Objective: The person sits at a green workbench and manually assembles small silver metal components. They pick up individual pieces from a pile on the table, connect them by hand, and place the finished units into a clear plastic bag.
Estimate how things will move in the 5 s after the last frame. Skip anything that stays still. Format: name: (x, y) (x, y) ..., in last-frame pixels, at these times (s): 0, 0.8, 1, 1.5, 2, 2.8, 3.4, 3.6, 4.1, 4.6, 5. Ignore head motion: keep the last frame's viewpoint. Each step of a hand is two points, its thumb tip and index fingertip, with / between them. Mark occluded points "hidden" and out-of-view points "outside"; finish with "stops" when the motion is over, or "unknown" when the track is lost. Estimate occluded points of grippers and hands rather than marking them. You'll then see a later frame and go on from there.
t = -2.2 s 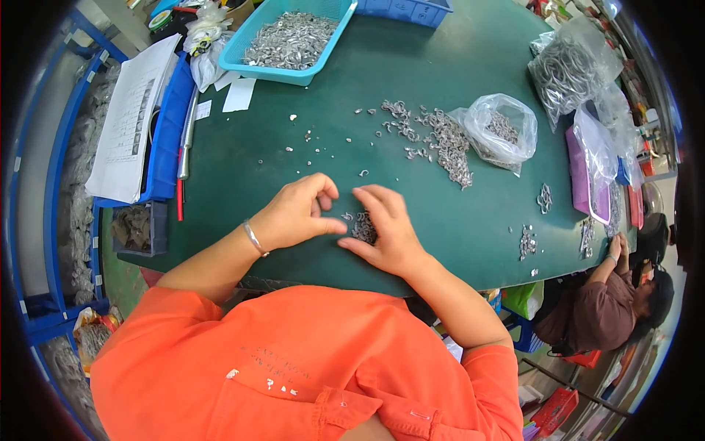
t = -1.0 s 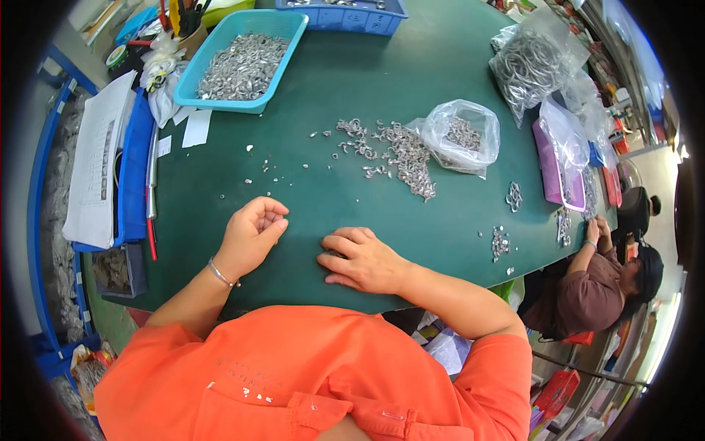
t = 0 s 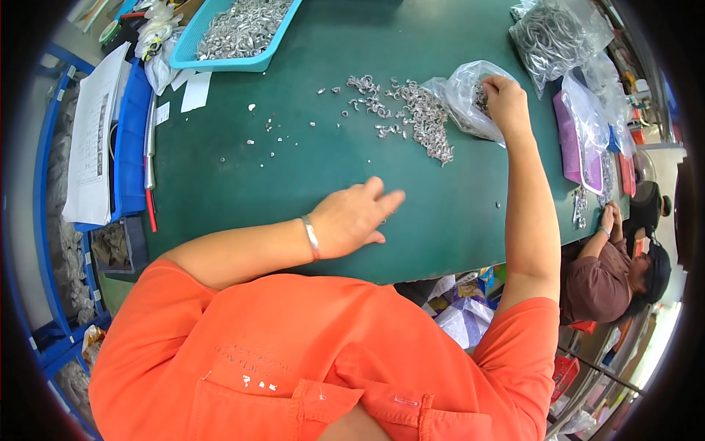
clear plastic bag of small metal parts: (471, 101) (471, 101) (471, 101) (477, 102) (483, 96) (487, 110) stops
large pile of silver metal pieces: (419, 114) (381, 118) (401, 137) (401, 137) (401, 137) (401, 137) (381, 121) (384, 114) (370, 178) (372, 183) (376, 185)
left hand: (376, 236)/(389, 204) (366, 229)/(369, 222) (359, 229)/(365, 222) (462, 118)/(464, 106) (455, 64)/(452, 64) (336, 102)/(334, 98) (308, 130)/(304, 124) (324, 100)/(323, 81) (376, 167)/(371, 126) (358, 218)/(359, 168) unknown
right hand: (486, 80)/(487, 78) (396, 146)/(399, 120) (504, 102)/(521, 84) (499, 115)/(496, 112) (527, 110)/(523, 104) (474, 146)/(471, 138) (379, 146)/(413, 106) (387, 113)/(417, 83) (366, 179)/(368, 139) (411, 157)/(395, 140) (450, 103)/(447, 76)

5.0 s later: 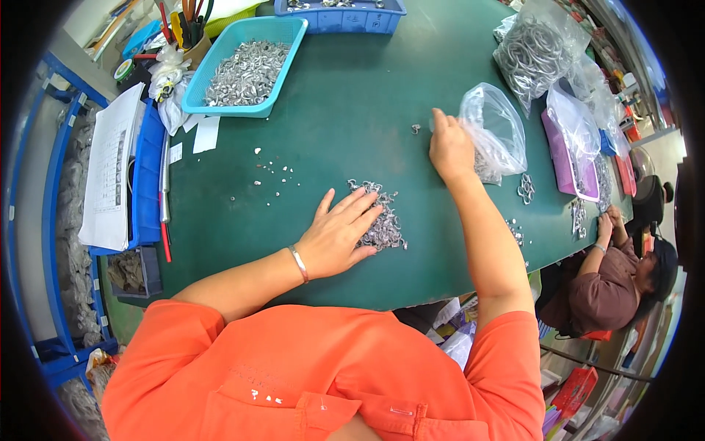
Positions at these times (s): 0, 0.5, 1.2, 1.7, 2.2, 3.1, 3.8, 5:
clear plastic bag of small metal parts: (492, 135) (492, 135) (475, 131) (449, 131) stops
large pile of silver metal pieces: (372, 219) (376, 221) (368, 191) stops
right hand: (439, 136)/(435, 110) (412, 186)/(403, 177) (505, 138)/(507, 130) (500, 192)/(515, 170) (463, 440)/(486, 436) (386, 248)/(374, 234) (376, 277)/(376, 274) (362, 286)/(361, 275)

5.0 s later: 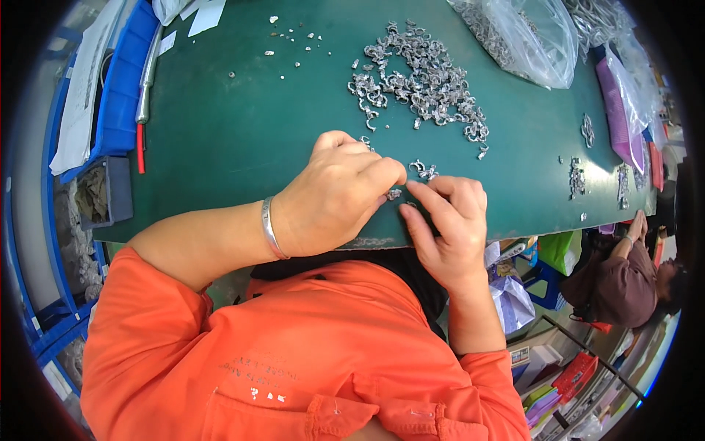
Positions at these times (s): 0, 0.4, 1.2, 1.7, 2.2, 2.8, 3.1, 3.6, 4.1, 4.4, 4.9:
left hand: (380, 192)/(393, 188) (389, 204)/(402, 192) (387, 211)/(400, 197) (391, 205)/(398, 201) (392, 208)/(399, 202) (388, 196)/(397, 189) (378, 202)/(388, 195) (390, 199)/(404, 191) (370, 212)/(383, 201) (378, 223)/(400, 200) (387, 225)/(400, 208)
right hand: (409, 207)/(412, 188) (407, 211)/(416, 203) (430, 203)/(434, 193) (419, 210)/(419, 197) (409, 209)/(416, 200) (415, 202)/(420, 193) (431, 200)/(433, 190) (419, 209)/(422, 199) (406, 217)/(412, 212) (423, 218)/(427, 207) (434, 202)/(432, 189)

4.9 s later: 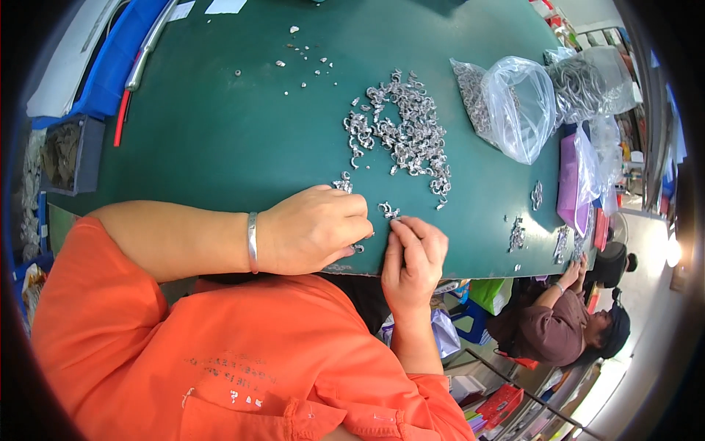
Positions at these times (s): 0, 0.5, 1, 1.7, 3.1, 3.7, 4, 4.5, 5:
small cluster of silver metal clasps: (389, 211) (384, 216) (359, 238) (355, 233) stops
left hand: (345, 252)/(361, 239) (349, 253)/(352, 245) (348, 173)/(350, 162) (318, 179)/(327, 166) (324, 190)/(329, 174) (327, 164)/(327, 159) (321, 157)/(323, 158) (318, 113)/(324, 109) (322, 105)/(325, 102)
right hand: (390, 238)/(391, 227) (397, 233)/(405, 224) (384, 228)/(377, 215) (368, 204)/(366, 193) (345, 205)/(349, 195) (365, 189)/(367, 184) (353, 190)/(350, 180) (335, 200)/(329, 184) (376, 189)/(356, 160)

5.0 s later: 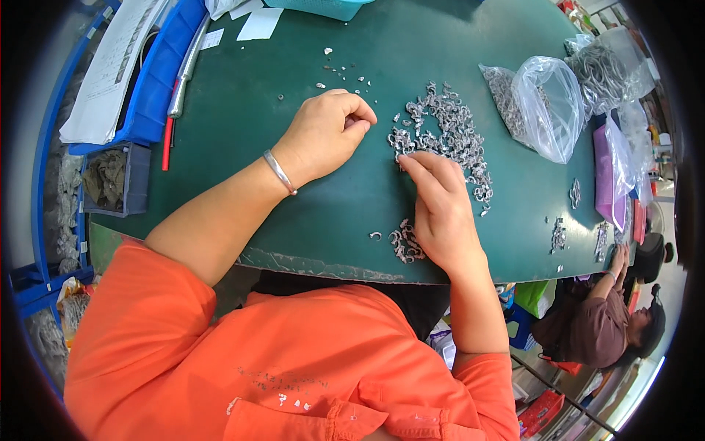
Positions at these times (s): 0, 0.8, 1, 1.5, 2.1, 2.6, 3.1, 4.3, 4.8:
few small silver metal bits: hidden hidden hidden (372, 177) (357, 150) stops
left hand: (364, 123)/(367, 120) (365, 122)/(369, 120) (365, 123)/(369, 120) (391, 137)/(396, 170) (369, 110)/(370, 142) (367, 111)/(368, 140) stops
right hand: (422, 200)/(402, 174) (401, 204)/(394, 192) (406, 197)/(396, 184) (443, 182)/(437, 166) (467, 222)/(453, 200) (444, 226)/(450, 215) (437, 212)/(439, 202) (454, 219)/(460, 213) (445, 223)/(448, 217)

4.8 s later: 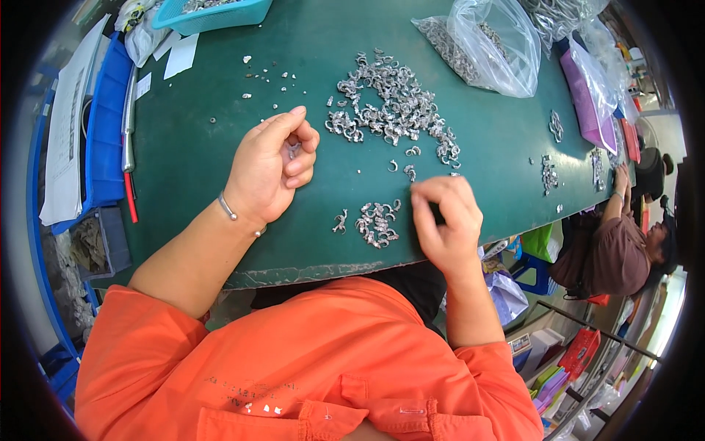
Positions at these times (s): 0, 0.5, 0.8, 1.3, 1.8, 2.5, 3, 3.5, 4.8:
few small silver metal bits: (293, 149) (292, 150) (292, 150) (293, 151) (302, 152) (303, 113) (279, 110) hidden hidden
left hand: (294, 107)/(302, 132) (294, 108)/(302, 134) (294, 109)/(300, 134) (295, 109)/(303, 135) (298, 110)/(324, 130) (309, 117)/(322, 100) (239, 89)/(273, 73) (250, 59)/(253, 45) (307, 134)/(311, 125)
right hand: (414, 195)/(415, 188) (411, 186)/(409, 176) (399, 193)/(389, 177) (406, 190)/(405, 183) (413, 154)/(409, 143) (358, 134)/(354, 127) (357, 136)/(327, 121) (431, 109)/(419, 98) (409, 172)/(387, 159)

